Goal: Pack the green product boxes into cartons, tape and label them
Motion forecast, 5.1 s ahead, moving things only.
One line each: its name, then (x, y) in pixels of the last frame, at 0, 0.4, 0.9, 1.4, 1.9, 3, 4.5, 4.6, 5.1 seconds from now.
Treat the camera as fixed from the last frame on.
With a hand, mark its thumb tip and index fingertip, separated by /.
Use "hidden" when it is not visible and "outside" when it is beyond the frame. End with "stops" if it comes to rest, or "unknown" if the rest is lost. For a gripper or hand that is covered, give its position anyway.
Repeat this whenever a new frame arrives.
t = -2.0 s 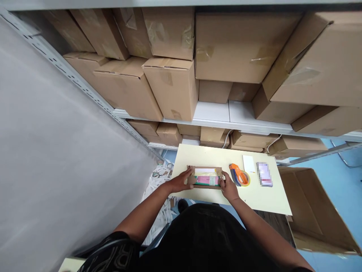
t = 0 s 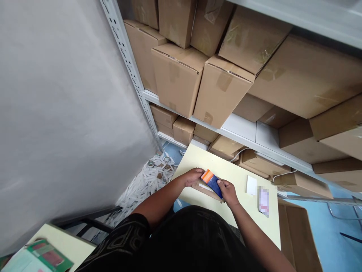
small brown carton: (206, 188) (208, 187) (208, 187) (211, 185) (212, 185) (217, 186) (216, 191) (215, 191) (212, 179)
orange and blue tape dispenser: (213, 183) (212, 180) (211, 183) (211, 182) (216, 182) (242, 196) (244, 198) (244, 198) (241, 197)
right hand: (218, 180)/(223, 190) (216, 179)/(220, 188) (213, 180)/(218, 189) (211, 177)/(217, 184) (216, 179)/(223, 186) (242, 192)/(251, 202) (233, 197)/(229, 195) (231, 198)/(227, 195) (229, 201)/(231, 194)

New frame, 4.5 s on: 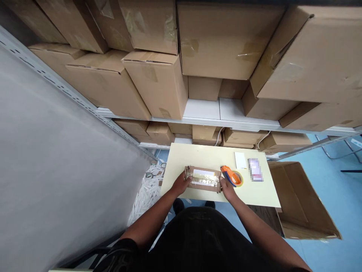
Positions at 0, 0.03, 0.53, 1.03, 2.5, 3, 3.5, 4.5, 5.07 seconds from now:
small brown carton: (204, 179) (203, 180) (198, 170) (198, 170) (195, 169) (194, 168) (195, 173) (197, 167) (200, 173)
orange and blue tape dispenser: (231, 176) (231, 176) (230, 175) (228, 179) (212, 202) (213, 189) (213, 178) (215, 191) (216, 172)
left hand: (190, 177)/(189, 169) (190, 179)/(189, 169) (181, 188)/(179, 175) (203, 182)/(204, 181) (211, 166)/(212, 165) (191, 174)/(190, 158) (194, 190)/(192, 171) (199, 180)/(198, 166) (198, 194)/(202, 174)
right hand: (221, 179)/(218, 178) (219, 180)/(217, 179) (220, 184)/(221, 176) (232, 190)/(230, 190) (218, 195)/(212, 199) unknown

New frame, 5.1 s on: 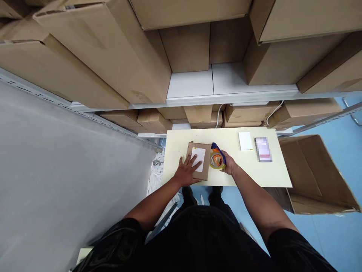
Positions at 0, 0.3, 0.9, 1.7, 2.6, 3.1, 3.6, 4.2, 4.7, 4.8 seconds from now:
small brown carton: (198, 160) (199, 154) (192, 159) (194, 158) (194, 164) (193, 164) (192, 163) (196, 162) (196, 164) (197, 168)
orange and blue tape dispenser: (217, 157) (217, 159) (218, 163) (222, 191) (237, 160) (224, 108) (208, 83) (213, 79) stops
left hand: (198, 182)/(200, 162) (206, 173)/(201, 155) (199, 173)/(198, 153) (203, 171)/(199, 152) (200, 178)/(200, 157) unknown

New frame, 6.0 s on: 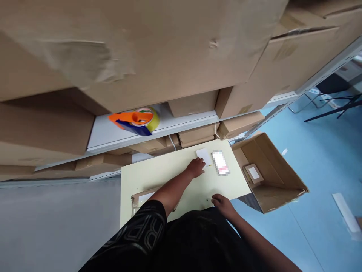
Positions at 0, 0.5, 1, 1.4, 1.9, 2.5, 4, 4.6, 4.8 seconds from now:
white shipping label: (204, 157) (203, 157) (195, 151) (196, 153) (173, 153) (167, 182) (150, 212) (116, 219) (117, 218)
left hand: (204, 171)/(203, 168) (203, 166)/(202, 167) (192, 150)/(191, 153) (192, 152)/(191, 153) (164, 154)/(163, 159) (113, 235)/(125, 225) (115, 258)/(115, 259) (107, 249)/(110, 252) (105, 250)/(109, 252)
right hand: (212, 199)/(210, 199) (216, 193)/(214, 194) (209, 163)/(207, 159) (206, 157)/(204, 151) (203, 158)/(205, 149) (146, 198)/(152, 194) (122, 243)/(135, 231) (111, 246)/(113, 246) (111, 246)/(113, 245)

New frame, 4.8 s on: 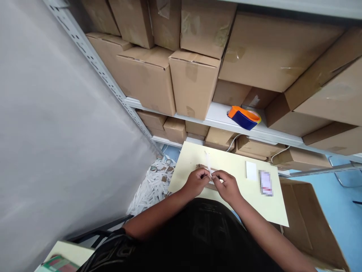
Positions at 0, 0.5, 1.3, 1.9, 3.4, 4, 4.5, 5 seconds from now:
white shipping label: (209, 165) (198, 168) (206, 183) (221, 184) (215, 181) (211, 177) (211, 178) (219, 180)
left hand: (210, 177)/(210, 180) (202, 182)/(204, 185) (191, 188)/(190, 191) (152, 184)/(153, 189) (207, 176)/(203, 176) (200, 176)/(202, 175) (200, 180)/(199, 173) (206, 180)/(207, 172)
right hand: (214, 177)/(211, 178) (206, 181)/(202, 182) (218, 179)/(216, 183) (229, 181)/(225, 183) (228, 191)/(224, 189) (219, 186)/(216, 185) (225, 187)/(224, 186) (234, 191)/(232, 190)

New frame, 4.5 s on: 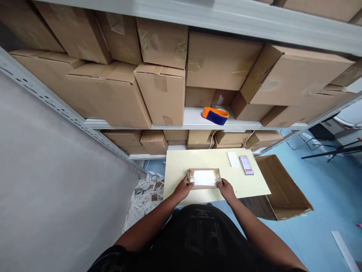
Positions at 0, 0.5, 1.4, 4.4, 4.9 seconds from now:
small brown carton: (204, 178) (210, 177) (275, 169) hidden hidden
white shipping label: (204, 178) (211, 177) (280, 167) hidden hidden
left hand: (194, 183)/(192, 177) (201, 181)/(199, 174) (268, 161)/(265, 153) unknown
right hand: (218, 182)/(217, 181) (227, 181)/(224, 182) (295, 180)/(289, 185) unknown

